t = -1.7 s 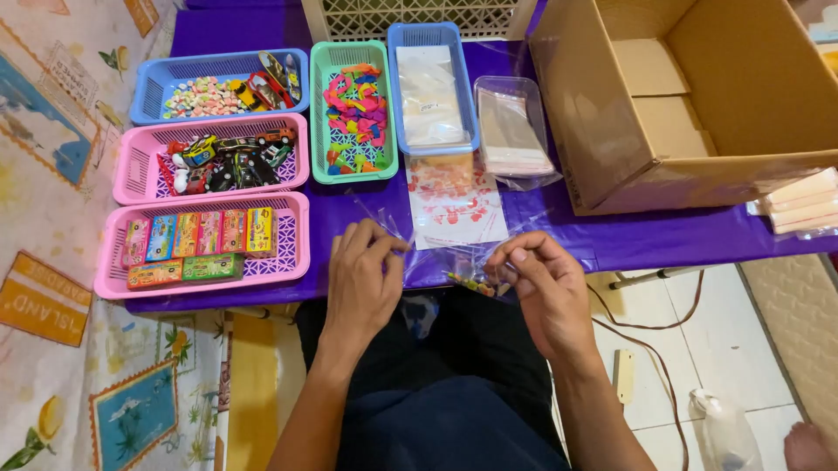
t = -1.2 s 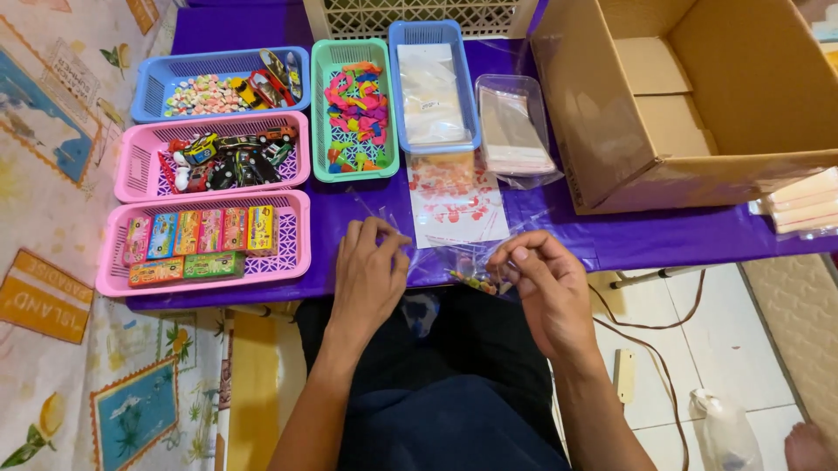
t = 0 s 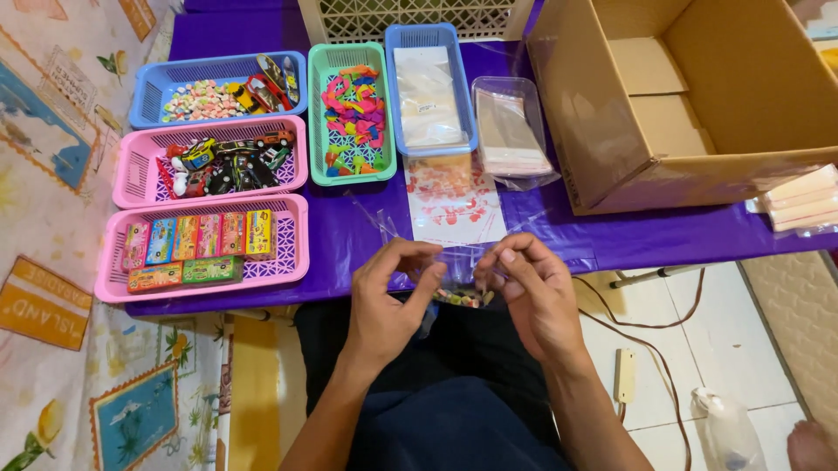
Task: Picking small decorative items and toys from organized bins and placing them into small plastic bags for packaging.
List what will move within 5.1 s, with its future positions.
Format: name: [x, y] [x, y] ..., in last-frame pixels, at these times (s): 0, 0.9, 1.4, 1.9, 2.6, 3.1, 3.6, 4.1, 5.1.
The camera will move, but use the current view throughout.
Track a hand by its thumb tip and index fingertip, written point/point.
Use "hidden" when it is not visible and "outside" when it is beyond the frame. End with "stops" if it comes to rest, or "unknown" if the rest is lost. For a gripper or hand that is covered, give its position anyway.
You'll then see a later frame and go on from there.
small clear bag of colorful beads: [462, 281] [475, 278] [466, 280] [474, 280] [452, 282] [453, 278] [455, 285] [459, 291] [474, 339]
left hand: [446, 266]/[442, 249] [408, 250]/[400, 244] [439, 271]/[424, 246] [384, 258]/[399, 206] [431, 262]/[435, 252] [420, 273]/[426, 262] [417, 278]/[426, 264] [414, 281]/[420, 275] [425, 333]/[434, 320]
right hand: [506, 253]/[498, 249] [514, 250]/[508, 246] [509, 252]/[503, 250] [511, 251]/[506, 249] [511, 253]/[504, 249] [504, 262]/[500, 252] [511, 265]/[506, 251] [515, 269]/[510, 267] [547, 299]/[536, 300]

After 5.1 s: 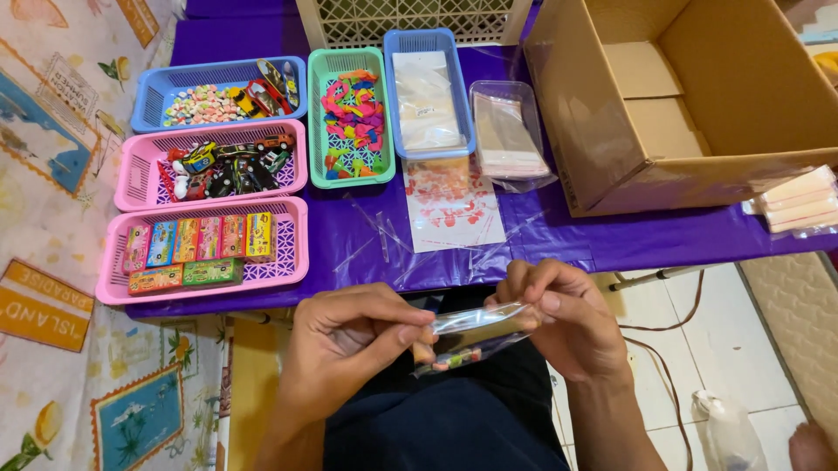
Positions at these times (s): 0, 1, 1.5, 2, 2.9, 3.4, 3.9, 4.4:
small clear bag of colorful beads: [471, 338] [463, 310] [459, 305] [462, 304] [464, 302] [467, 302] [467, 295] [461, 305]
left hand: [423, 332]/[432, 319] [421, 305]/[421, 308] [419, 304]/[418, 289] [411, 296]/[418, 290] [427, 305]/[417, 275] [430, 308]/[425, 276] [415, 293]/[414, 281] [426, 301]/[431, 290]
right hand: [543, 298]/[533, 300] [521, 292]/[514, 289] [510, 288]/[513, 279] [525, 282]/[512, 270] [509, 283]/[507, 265] [505, 286]/[512, 260] [529, 281]/[510, 257] [484, 303]/[483, 278]

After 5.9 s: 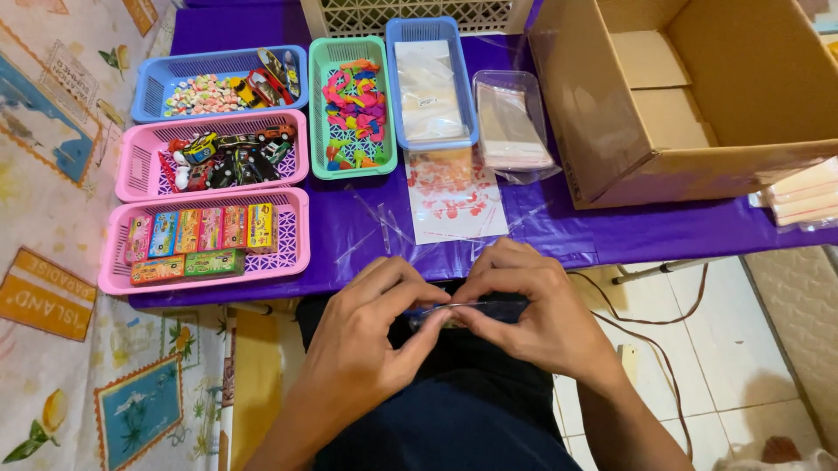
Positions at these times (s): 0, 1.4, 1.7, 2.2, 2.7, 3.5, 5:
small clear bag of colorful beads: [461, 313] [455, 318] [457, 318] [464, 320] [458, 313] [459, 323] [435, 319]
left hand: [449, 312]/[445, 302] [424, 318]/[428, 313] [417, 315]/[425, 310] [427, 319]/[439, 312] [431, 309]/[425, 320] [420, 326]/[408, 340] [389, 310]/[393, 283]
right hand: [446, 309]/[455, 310] [490, 316]/[491, 309] [501, 314]/[503, 304] [471, 347]/[448, 278] [431, 321]/[438, 317] [467, 323]/[473, 318] [468, 315]/[463, 322]

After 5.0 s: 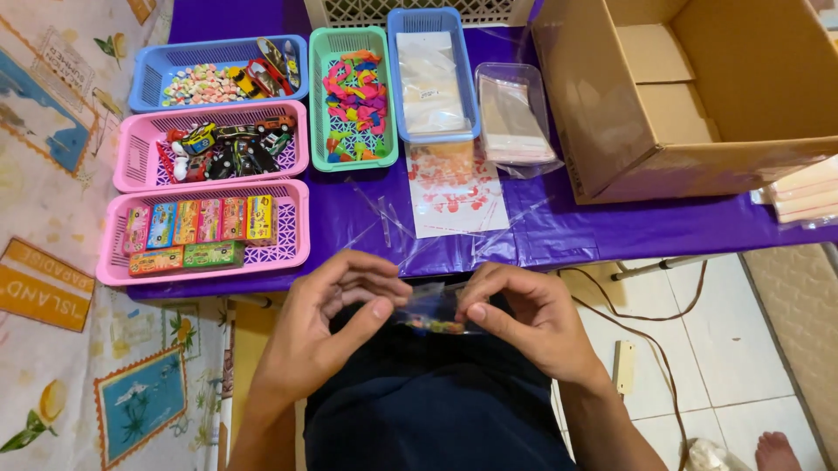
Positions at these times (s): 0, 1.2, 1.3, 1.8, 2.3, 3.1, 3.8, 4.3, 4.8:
small clear bag of colorful beads: [436, 313] [443, 282] [440, 289] [431, 303] [442, 337] [440, 318] [447, 328] [448, 319] [448, 308]
left hand: [391, 303]/[394, 276] [405, 290]/[414, 280] [403, 286]/[414, 276] [426, 305]/[425, 298] [422, 328]/[408, 340] [400, 325]/[397, 325] [442, 322]/[439, 330] [467, 331]/[461, 311] [427, 312]/[433, 302]
right hand: [469, 309]/[465, 316] [478, 274]/[478, 268] [481, 275]/[481, 269] [427, 302]/[434, 303] [461, 333]/[465, 330] [472, 331]/[462, 269] [460, 333]/[461, 316] [455, 327]/[458, 327] [464, 316]/[464, 314]

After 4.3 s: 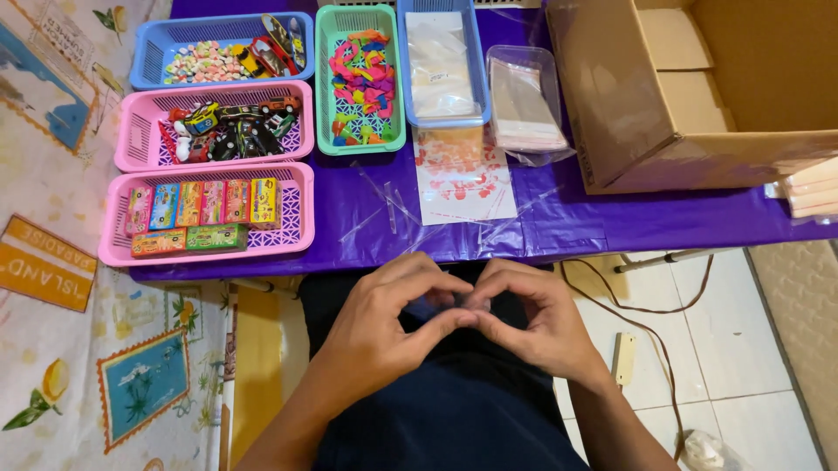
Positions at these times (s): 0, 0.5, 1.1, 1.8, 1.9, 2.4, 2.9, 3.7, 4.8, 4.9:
small clear bag of colorful beads: [458, 305] [458, 294] [462, 276] [456, 297] [453, 298] [456, 288] [480, 228] [598, 126] [766, 40] [760, 44]
left hand: [478, 317]/[472, 297] [436, 297]/[442, 287] [474, 313]/[462, 271] [434, 279]/[453, 284] [428, 276]/[447, 281] [420, 250]/[443, 259] [442, 222]/[456, 221] [553, 117]/[558, 123] [726, 41]/[725, 42] [731, 44]/[717, 47]
right hand: [465, 313]/[468, 314] [474, 302]/[473, 300] [450, 303]/[456, 284] [498, 276]/[495, 279] [499, 279]/[496, 281] [513, 259]/[475, 235] [516, 231]/[510, 226] [635, 143]/[627, 138] [787, 62]/[788, 53] [781, 67]/[786, 60]

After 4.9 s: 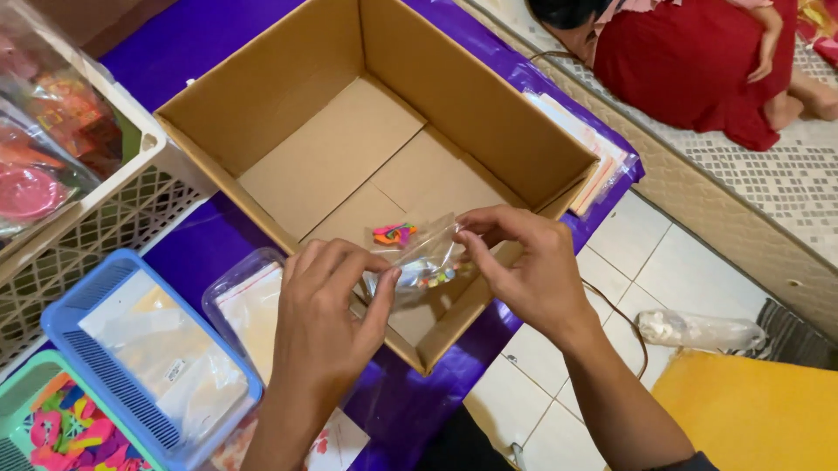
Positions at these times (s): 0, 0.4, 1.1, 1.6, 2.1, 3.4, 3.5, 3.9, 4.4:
small clear bag of colorful beads: [420, 262] [430, 274] [448, 312] hidden hidden hidden hidden hidden hidden
red-patterned plastic bag: [335, 442] [335, 442] [335, 442] [335, 442] [335, 442] [335, 442] [335, 442] [276, 459] [288, 435]
left hand: [396, 272]/[388, 272] [404, 304]/[395, 313] [435, 334]/[431, 304] outside/[268, 463] outside outside outside outside outside/[263, 453]
right hand: [461, 235]/[460, 224] [460, 255]/[458, 256] [453, 280]/[449, 257] [374, 383]/[355, 382] outside [282, 449]/[289, 427] [284, 443]/[291, 434] [273, 464]/[268, 455] [290, 453]/[283, 467]

